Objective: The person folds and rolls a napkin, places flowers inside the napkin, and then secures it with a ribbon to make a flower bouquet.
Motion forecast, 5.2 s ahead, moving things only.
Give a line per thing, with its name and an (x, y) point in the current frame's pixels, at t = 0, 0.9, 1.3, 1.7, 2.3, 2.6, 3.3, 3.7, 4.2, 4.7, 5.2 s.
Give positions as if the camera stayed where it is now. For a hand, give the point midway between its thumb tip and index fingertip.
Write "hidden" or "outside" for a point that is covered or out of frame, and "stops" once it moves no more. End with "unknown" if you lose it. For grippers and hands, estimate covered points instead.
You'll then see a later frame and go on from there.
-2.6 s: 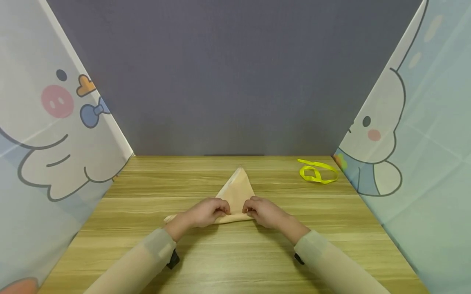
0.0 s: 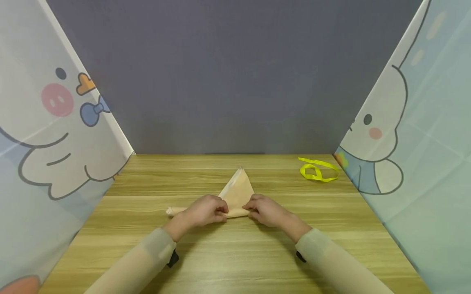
left hand: (225, 222) (223, 214) (225, 213) (226, 218) (226, 216) (226, 213) (227, 217) (228, 218) (228, 212) (227, 214) (228, 219)

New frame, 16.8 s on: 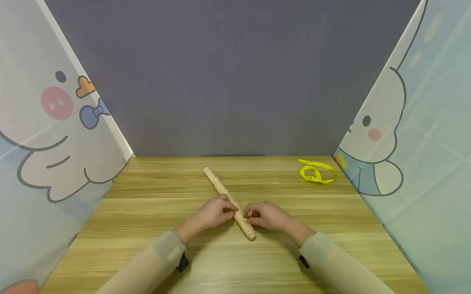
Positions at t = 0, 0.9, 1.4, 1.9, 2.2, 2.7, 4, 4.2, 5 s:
yellow ribbon: (316, 171) (316, 171) (316, 171) (316, 171) (316, 171) (314, 172) (286, 174) (277, 179) (250, 180)
left hand: (235, 217) (239, 224) (239, 224) (239, 225) (240, 225) (239, 224) (238, 222) (238, 217) (247, 178)
right hand: (245, 224) (244, 231) (243, 233) (259, 216) (291, 190) (320, 178) (288, 174) (280, 176) (252, 184)

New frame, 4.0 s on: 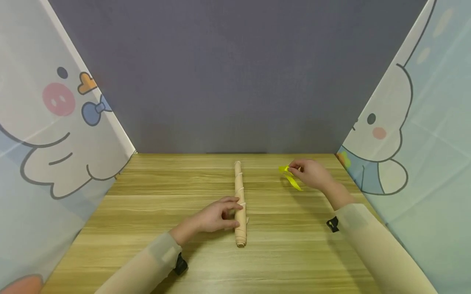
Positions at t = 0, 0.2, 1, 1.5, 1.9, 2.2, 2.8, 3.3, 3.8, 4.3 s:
yellow ribbon: (288, 173) (280, 177) (252, 179) (250, 177) (249, 178) (249, 178) (249, 178) (248, 180) (246, 181) (245, 183)
left hand: (240, 220) (240, 215) (250, 176) (245, 185) (244, 186) (238, 182) (228, 182) (221, 181) (219, 179) (220, 185)
right hand: (291, 172) (282, 174) (254, 182) (254, 181) (255, 181) (260, 181) (268, 178) (265, 186) (266, 182) (269, 184)

